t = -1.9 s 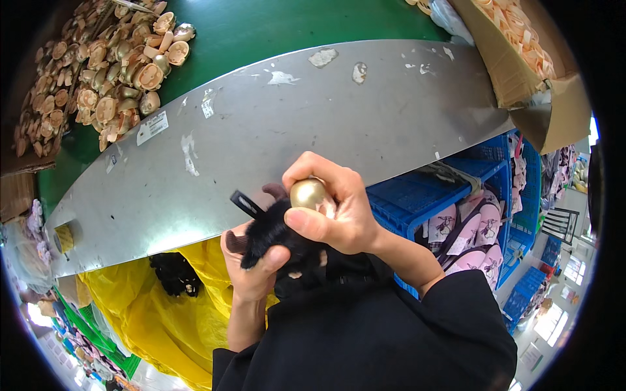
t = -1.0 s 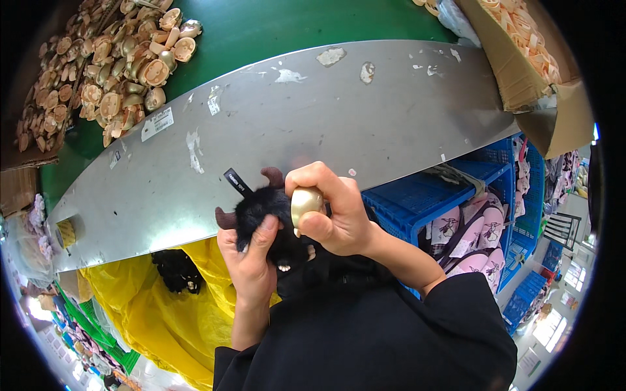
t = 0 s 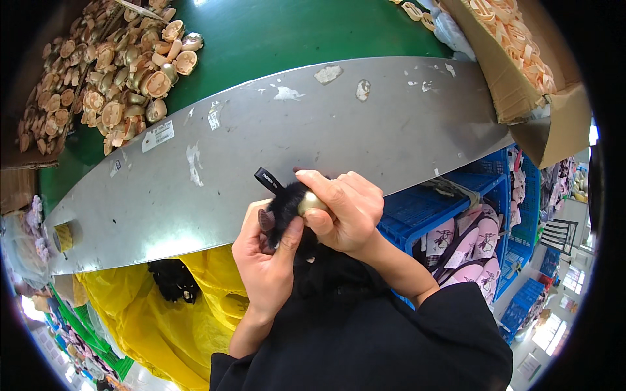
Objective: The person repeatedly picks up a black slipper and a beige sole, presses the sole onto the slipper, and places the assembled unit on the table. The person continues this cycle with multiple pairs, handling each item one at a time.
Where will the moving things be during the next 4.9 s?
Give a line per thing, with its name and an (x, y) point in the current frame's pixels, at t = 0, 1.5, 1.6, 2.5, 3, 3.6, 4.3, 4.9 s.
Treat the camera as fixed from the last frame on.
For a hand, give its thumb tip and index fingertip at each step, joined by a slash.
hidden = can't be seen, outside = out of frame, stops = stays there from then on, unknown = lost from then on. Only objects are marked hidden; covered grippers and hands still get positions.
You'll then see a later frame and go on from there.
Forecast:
black plush toy with horns: (289, 215) (308, 272) (301, 265) (299, 227) (290, 246) stops
left hand: (300, 220)/(290, 205) (298, 278)/(280, 258) (296, 271)/(276, 259) (286, 258)/(261, 210) (274, 246)/(261, 224) (277, 249)/(264, 221) (283, 243)/(269, 225) (278, 243)/(266, 219)
right hand: (300, 207)/(305, 172) (320, 283)/(324, 277) (315, 277)/(322, 270) (307, 248)/(305, 252) (301, 263)/(299, 262) (294, 264)/(297, 267) stops

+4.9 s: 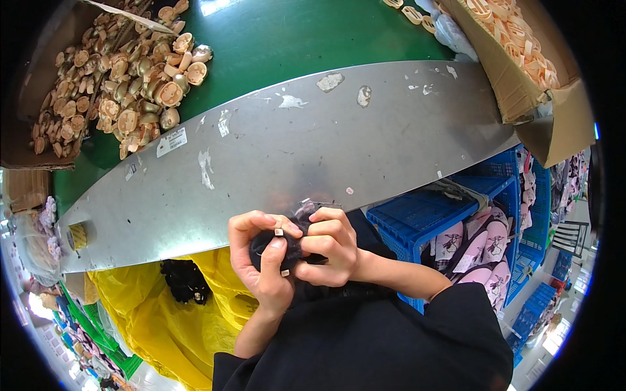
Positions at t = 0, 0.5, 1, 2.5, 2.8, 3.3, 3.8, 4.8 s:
black plush toy with horns: (291, 244) (303, 228) (284, 211) (271, 252) (260, 248) (244, 242) (252, 249) (199, 245)
beige slotted plastic insert: (412, 15) (412, 15) (411, 16) (287, 244) (274, 247) (268, 242) (251, 260) (202, 259)
left hand: (282, 240)/(271, 218) (274, 238)/(257, 185) (251, 219)/(231, 177) (299, 242)/(287, 225) (301, 237)/(267, 223) (269, 240)/(265, 231) (287, 239)/(249, 223) (214, 248)/(206, 244)
right hand: (296, 262)/(300, 264) (343, 199)/(344, 178) (406, 10)/(419, 8) (286, 254)/(266, 208) (261, 225)/(269, 220) (257, 263)/(251, 220) (244, 240)/(254, 230) (190, 265)/(208, 234)

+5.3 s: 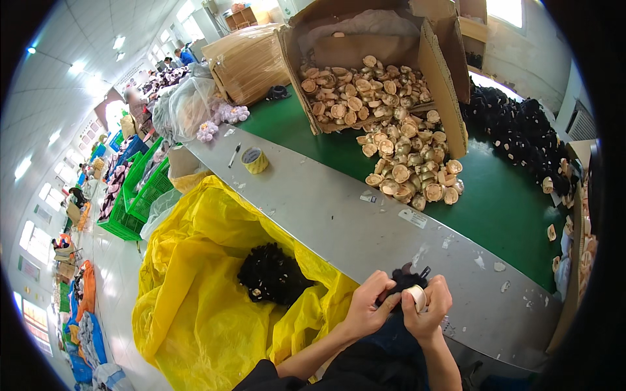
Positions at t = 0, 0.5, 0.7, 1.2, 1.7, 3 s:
black plush toy with horns: (404, 284) (412, 288) (409, 284) (412, 288) (408, 282) (374, 252)
left hand: (400, 294)/(391, 292) (413, 296)/(406, 291) (410, 294)/(403, 290) (412, 298)/(403, 297) (399, 288)/(394, 289) (368, 264)/(361, 249)
right hand: (403, 291)/(424, 300) (427, 287)/(423, 280) (422, 282)/(418, 277) (433, 268)/(429, 265) (406, 286)/(417, 273) (417, 296)/(417, 314)

